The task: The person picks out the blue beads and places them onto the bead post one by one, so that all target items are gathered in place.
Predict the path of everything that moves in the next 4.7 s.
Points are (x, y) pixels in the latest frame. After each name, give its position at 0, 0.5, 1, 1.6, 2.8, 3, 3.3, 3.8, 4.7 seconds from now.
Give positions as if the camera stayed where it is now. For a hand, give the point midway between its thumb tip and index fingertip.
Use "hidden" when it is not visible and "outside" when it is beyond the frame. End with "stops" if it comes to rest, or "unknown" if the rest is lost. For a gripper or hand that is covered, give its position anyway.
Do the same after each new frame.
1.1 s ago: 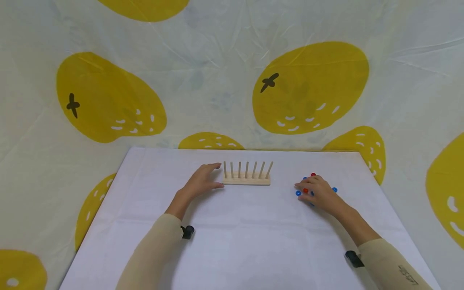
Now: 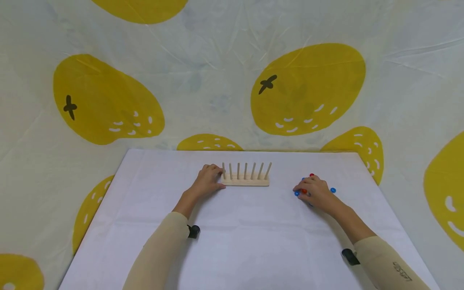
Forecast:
blue bead: (297, 193) (296, 192) (294, 189) (282, 176) (248, 158) (243, 158) (233, 160) (226, 161) (224, 163)
right hand: (301, 196) (302, 195) (299, 191) (287, 178) (252, 160) (248, 161) (239, 163) (231, 163) (227, 166)

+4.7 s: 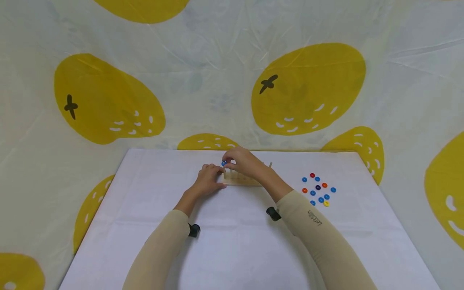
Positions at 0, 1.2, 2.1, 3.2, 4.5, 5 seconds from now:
blue bead: (224, 163) (225, 177) stops
right hand: (228, 166) (229, 165) (264, 161) (314, 194) (318, 205) (316, 198)

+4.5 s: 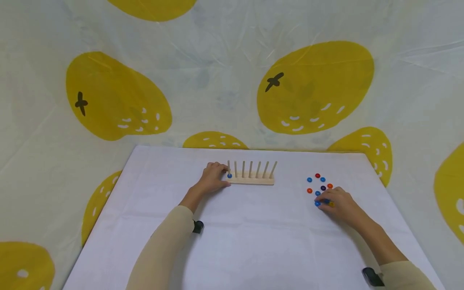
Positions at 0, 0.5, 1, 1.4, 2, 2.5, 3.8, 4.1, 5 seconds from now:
blue bead: (318, 203) (316, 195) (307, 179) (292, 166) (270, 156) (247, 155) (229, 161) stops
right hand: (323, 206) (321, 198) (312, 181) (297, 169) (275, 159) (252, 158) (232, 163) stops

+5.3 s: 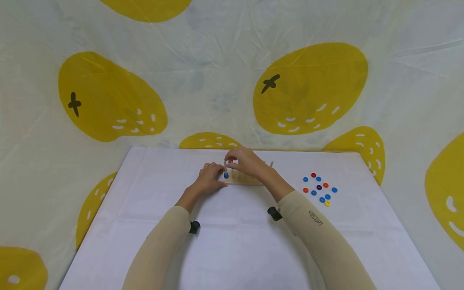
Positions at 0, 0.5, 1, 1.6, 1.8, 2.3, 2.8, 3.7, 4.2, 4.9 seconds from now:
blue bead: (314, 193) (314, 193) (314, 193) (314, 193) (314, 193) (314, 193) (314, 193) (311, 189) (309, 186) (281, 166)
right hand: (230, 165) (238, 162) (260, 164) (297, 174) (307, 179) (318, 190) (318, 194) unknown

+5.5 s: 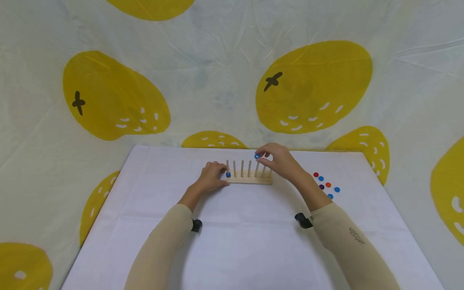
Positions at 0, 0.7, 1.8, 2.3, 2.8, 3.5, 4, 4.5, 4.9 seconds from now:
blue bead: (257, 156) (233, 157) (227, 161) (228, 161) (228, 162) (228, 172) stops
right hand: (261, 158) (237, 159) (231, 163) (232, 163) (233, 163) (236, 161) (259, 162) (296, 169) (318, 182)

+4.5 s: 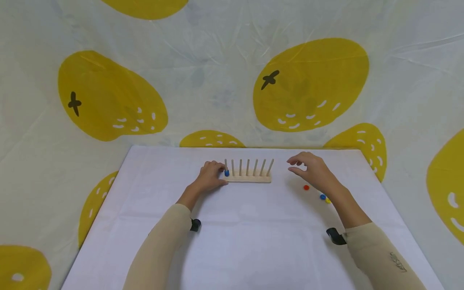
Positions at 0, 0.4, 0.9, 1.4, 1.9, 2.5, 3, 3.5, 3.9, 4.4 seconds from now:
blue bead: (323, 197) (323, 197) (323, 197) (323, 197) (324, 197) (320, 195) (303, 185) (286, 170) (265, 158) (237, 153)
right hand: (294, 168) (315, 180) (325, 194) (326, 199) (327, 199) (323, 198) (309, 187) (290, 171) (269, 161) (241, 155)

